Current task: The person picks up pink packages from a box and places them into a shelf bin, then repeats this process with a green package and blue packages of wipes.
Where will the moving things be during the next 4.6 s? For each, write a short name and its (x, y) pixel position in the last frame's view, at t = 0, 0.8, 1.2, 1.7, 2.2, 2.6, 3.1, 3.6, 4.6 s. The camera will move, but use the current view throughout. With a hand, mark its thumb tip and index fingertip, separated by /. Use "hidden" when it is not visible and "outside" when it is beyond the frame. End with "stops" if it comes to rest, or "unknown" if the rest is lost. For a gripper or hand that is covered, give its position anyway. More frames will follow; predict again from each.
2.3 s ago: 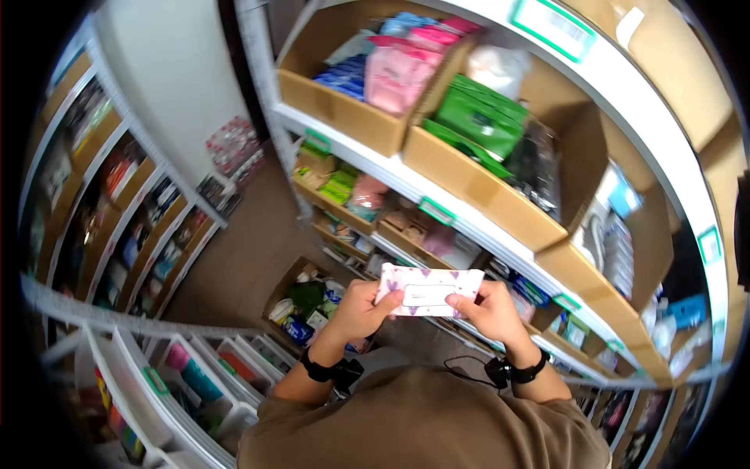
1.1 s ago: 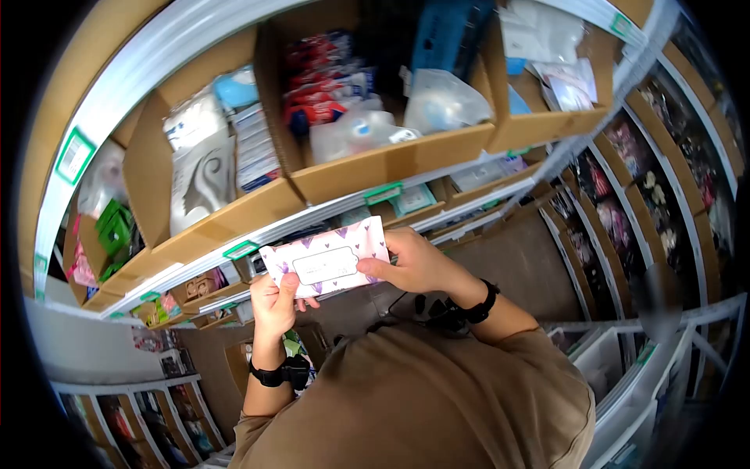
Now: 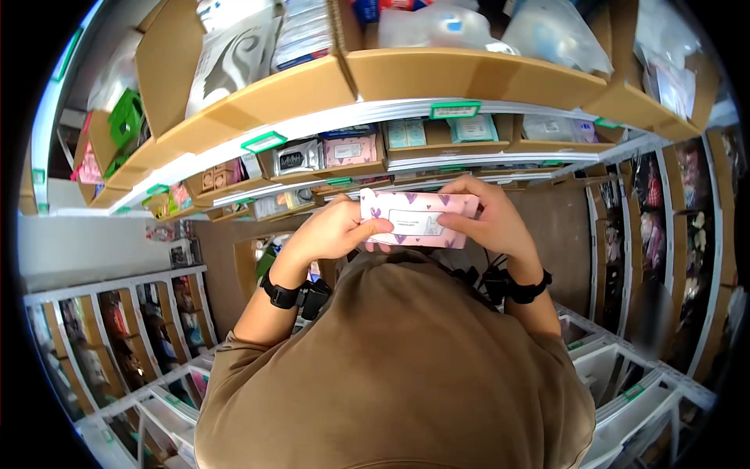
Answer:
pink floral wipes pack: (418, 219) (342, 146) hidden hidden hidden hidden hidden hidden hidden
bunch of pink floral wipes packs: hidden hidden (292, 284) (292, 284) (293, 280) (297, 278) (288, 279) (190, 265) (138, 279)
left hand: (392, 220)/(391, 227) (278, 268)/(280, 270) (278, 300)/(283, 301) (299, 289)/(299, 291) (298, 283)/(290, 283) (305, 284)/(298, 283) (293, 283)/(290, 282) (191, 273)/(186, 267) (150, 290)/(142, 278)
right hand: (443, 219)/(444, 199) (345, 147)/(344, 141) (279, 188)/(278, 184) (262, 257)/(263, 256) (305, 248)/(306, 245) (299, 258)/(300, 256) (288, 260)/(288, 258) (202, 264)/(202, 258) (140, 277)/(120, 251)

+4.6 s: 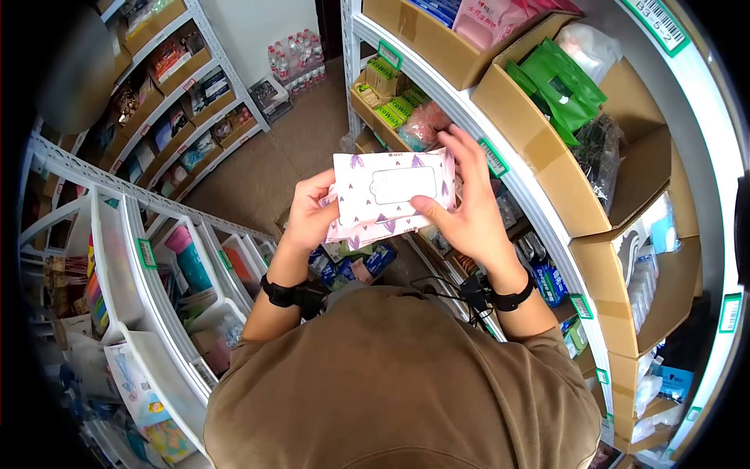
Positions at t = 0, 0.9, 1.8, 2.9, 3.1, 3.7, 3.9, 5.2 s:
bunch of pink floral wipes packs: (393, 195) (401, 285) (463, 238) (530, 301) (530, 311) (540, 301) stops
left hand: (351, 197)/(360, 170) (383, 263)/(393, 249) (415, 240)/(425, 203) (507, 315)/(532, 253) (505, 316)/(545, 277) (528, 294)/(541, 270) (531, 295)/(541, 274) (529, 286)/(532, 273)
right hand: (410, 209)/(434, 142) (396, 275)/(406, 213) (498, 264)/(509, 251) (533, 312)/(540, 293) (522, 327)/(536, 312) (545, 302)/(552, 298) (546, 305)/(549, 302) (531, 282)/(535, 273)

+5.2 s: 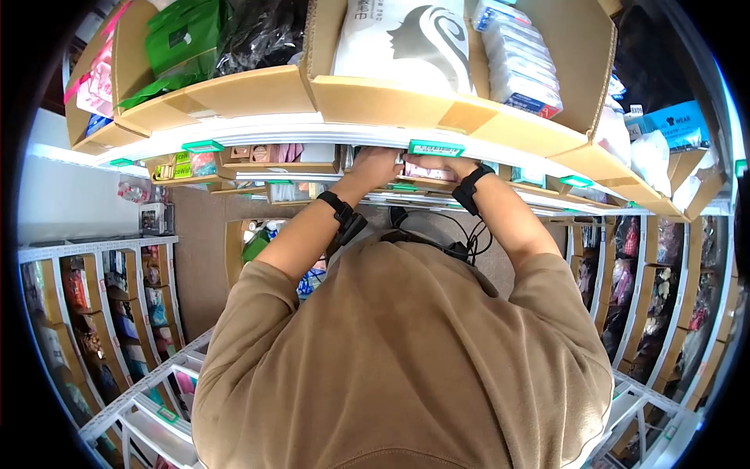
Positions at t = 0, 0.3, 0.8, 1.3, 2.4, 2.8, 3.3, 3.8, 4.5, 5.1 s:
large dark green wipes package: (257, 244) (257, 244) (257, 244) (257, 244) (257, 244) (257, 244) (257, 244) (257, 244) (255, 248) (202, 284)
left hand: (403, 164)/(397, 148) (396, 162)/(384, 144) (402, 146)/(391, 136) (338, 198)/(334, 181) (275, 307)/(277, 306) (292, 303)/(290, 304) (304, 301)/(299, 308) (317, 299)/(313, 307) (322, 299)/(317, 307) (196, 311)/(196, 304)
right hand: (405, 157)/(408, 142) (408, 156)/(411, 145) (409, 157)/(411, 153) (395, 165)/(396, 158) (267, 233)/(270, 227) (264, 243)/(268, 236) (254, 253)/(253, 246) (260, 244)/(254, 232) (262, 254)/(260, 233) (211, 279)/(188, 268)

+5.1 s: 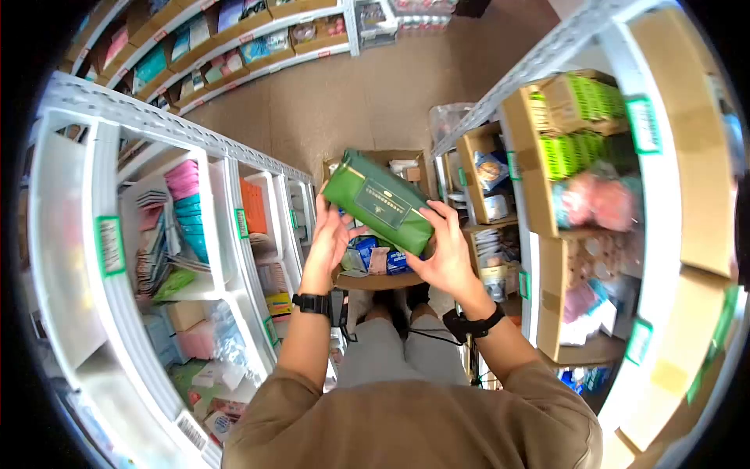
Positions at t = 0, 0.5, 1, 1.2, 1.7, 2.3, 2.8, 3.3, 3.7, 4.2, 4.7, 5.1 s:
large dark green wipes package: (380, 202) (478, 335) (580, 308) (579, 316) (614, 388) (598, 438) (571, 459) outside outside outside outside outside
left hand: (335, 206)/(332, 180) (473, 389)/(493, 264) (453, 391)/(485, 277) (468, 325)/(502, 270) (632, 407)/(648, 307) (641, 421)/(639, 383) (607, 428)/(603, 398) outside/(584, 454) outside outside outside outside
right hand: (413, 247)/(427, 204) (492, 402)/(582, 284) (587, 414)/(638, 337) (591, 441)/(663, 369) (588, 457)/(640, 413) outside/(615, 458) outside outside outside outside outside outside

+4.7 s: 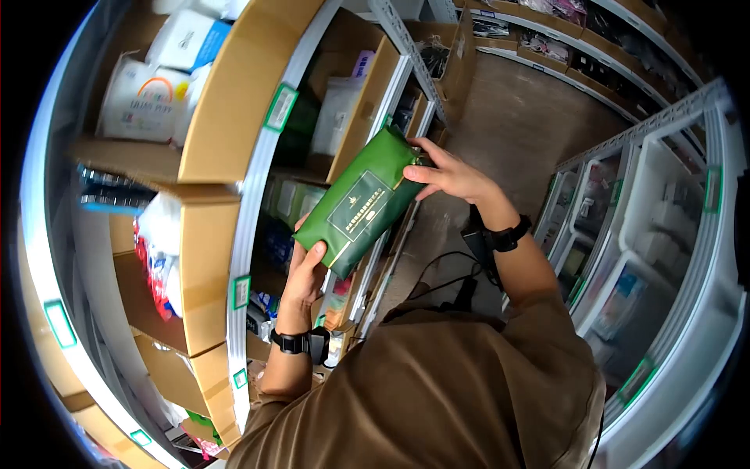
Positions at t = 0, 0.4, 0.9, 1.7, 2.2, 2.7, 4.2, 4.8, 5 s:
large dark green wipes package: (361, 203) (452, 114) (433, 81) (360, 56) (365, 55) (364, 64) (333, 86) (338, 80) hidden
open-front cardboard bin: (342, 111) (342, 111) (342, 111) hidden hidden (362, 120) (359, 121) (358, 111) (355, 105)
left hand: (319, 239)/(321, 212) (404, 133)/(394, 118) (385, 102)/(388, 91) (348, 89)/(331, 97) (375, 112)/(341, 120) (388, 149)/(385, 142) (383, 170)/(373, 166) (408, 158)/(393, 159) (392, 157)/(374, 156)
right hand: (406, 168)/(401, 147) (508, 89)/(491, 91) (484, 57)/(481, 60) (366, 24)/(345, 25) (365, 25)/(340, 21) (356, 25)/(355, 27) (336, 80)/(332, 79) (428, 76)/(425, 86) (419, 80)/(405, 91)

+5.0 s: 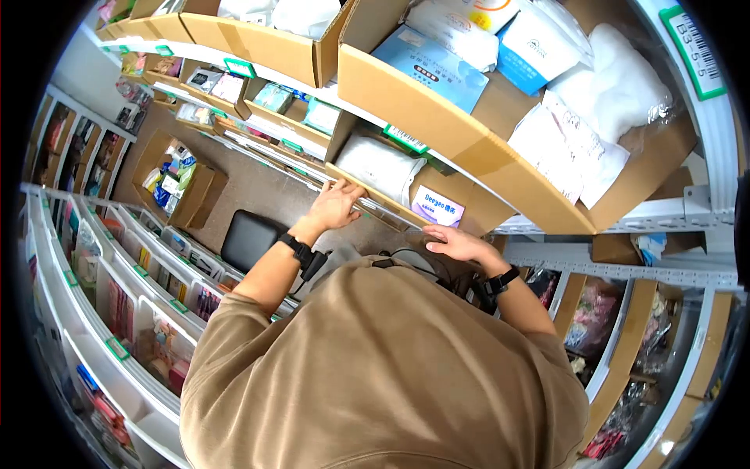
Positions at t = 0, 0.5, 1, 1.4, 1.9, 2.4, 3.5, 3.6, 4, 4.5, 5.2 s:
blue Deeyeo wipes pack: hidden hidden hidden hidden (179, 176) (179, 176) (198, 182) (198, 183) (203, 185) (175, 178) (76, 204)
open-front cardboard bin: (412, 185) (419, 177) (398, 162) hidden hidden hidden hidden hidden hidden hidden hidden
left hand: (360, 211)/(363, 193) (381, 197)/(374, 176) (240, 206)/(241, 202) (153, 212)/(151, 211) (132, 232)/(132, 230) (125, 237)/(125, 234) (160, 197)/(161, 197) (161, 198)/(162, 198) (157, 198)/(157, 199) (142, 190)/(142, 192) (71, 225)/(77, 218)
right hand: (427, 244)/(422, 226) (436, 228)/(431, 206) (317, 205)/(312, 195) (189, 195)/(190, 188) (145, 173)/(147, 171) (153, 166)/(157, 160) (202, 175)/(200, 172) (201, 175)/(199, 172) (207, 177)/(202, 174) (174, 178)/(182, 166) (85, 179)/(91, 178)

